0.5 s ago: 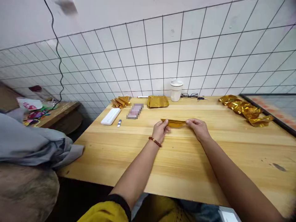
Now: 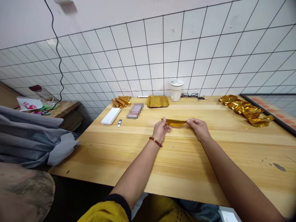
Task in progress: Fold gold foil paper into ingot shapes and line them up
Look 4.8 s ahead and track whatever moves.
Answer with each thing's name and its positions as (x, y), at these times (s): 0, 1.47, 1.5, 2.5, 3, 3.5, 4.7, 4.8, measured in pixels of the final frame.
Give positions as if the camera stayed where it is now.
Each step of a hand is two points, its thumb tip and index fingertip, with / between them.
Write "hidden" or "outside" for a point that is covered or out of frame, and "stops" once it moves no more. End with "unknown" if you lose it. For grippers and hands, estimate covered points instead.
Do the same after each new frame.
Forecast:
left hand: (167, 116)/(167, 122) (177, 123)/(177, 123) (177, 123)/(177, 123) (172, 118)/(170, 122) (174, 119)/(171, 120) (178, 124)/(177, 125) (171, 119)/(169, 123) (171, 119)/(170, 123)
right hand: (186, 120)/(187, 123) (179, 124)/(178, 125) (180, 124)/(179, 126) (182, 123)/(182, 122) (184, 121)/(183, 123) (182, 123)/(181, 123) (184, 122)/(182, 125) (183, 121)/(182, 125)

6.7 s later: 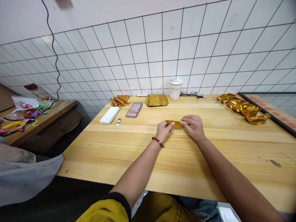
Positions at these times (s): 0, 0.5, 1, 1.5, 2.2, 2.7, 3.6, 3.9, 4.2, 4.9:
left hand: (177, 122)/(175, 123) (176, 122)/(174, 122) (172, 120)/(170, 121) (172, 119)/(168, 123) (169, 116)/(165, 123) (169, 117)/(168, 118) (165, 116)/(167, 118) (165, 116)/(167, 118) stops

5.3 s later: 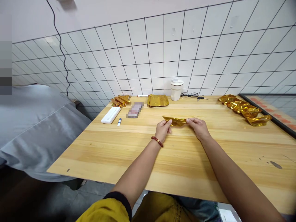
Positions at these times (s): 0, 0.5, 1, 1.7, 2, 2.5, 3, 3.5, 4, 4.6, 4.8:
folded gold foil paper: (176, 121) (176, 121) (176, 124) (176, 125) (176, 124) (178, 127) (179, 127) (176, 125) (177, 126) stops
left hand: (174, 119)/(172, 123) (171, 118)/(170, 123) (175, 120)/(172, 123) (175, 120)/(173, 123) (175, 120)/(173, 124) (179, 124)/(177, 127) (178, 121)/(177, 126) (174, 119)/(174, 125) (178, 122)/(176, 124) (181, 125)/(179, 126) (180, 124)/(178, 127)
right hand: (186, 120)/(186, 121) (184, 124)/(184, 117) (184, 123)/(184, 124) (180, 126)/(180, 127) (182, 124)/(182, 125) (181, 125)/(181, 126) (182, 124)/(182, 126) (181, 125)/(181, 125) stops

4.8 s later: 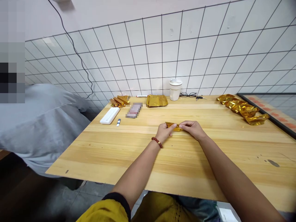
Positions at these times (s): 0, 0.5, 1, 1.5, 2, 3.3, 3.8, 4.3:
left hand: (179, 124)/(177, 127) (175, 121)/(174, 124) (176, 122)/(174, 125) (175, 121)/(173, 121) (178, 124)/(176, 125) (175, 121)/(174, 126) (178, 124)/(175, 126) (176, 121)/(173, 124)

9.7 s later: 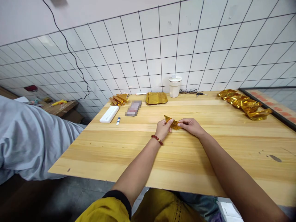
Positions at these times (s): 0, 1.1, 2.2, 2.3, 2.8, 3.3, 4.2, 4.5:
left hand: (175, 118)/(173, 123) (175, 119)/(173, 122) (172, 117)/(169, 120) (172, 118)/(170, 120) (170, 115)/(167, 121) (170, 116)/(168, 118) (173, 118)/(170, 120) (175, 121)/(171, 117)
right hand: (177, 125)/(176, 125) (176, 125)/(176, 125) (185, 116)/(183, 114) (182, 119)/(182, 117) (182, 119)/(181, 115) (181, 120)/(183, 118) (181, 118)/(182, 119) (179, 121)/(181, 121)

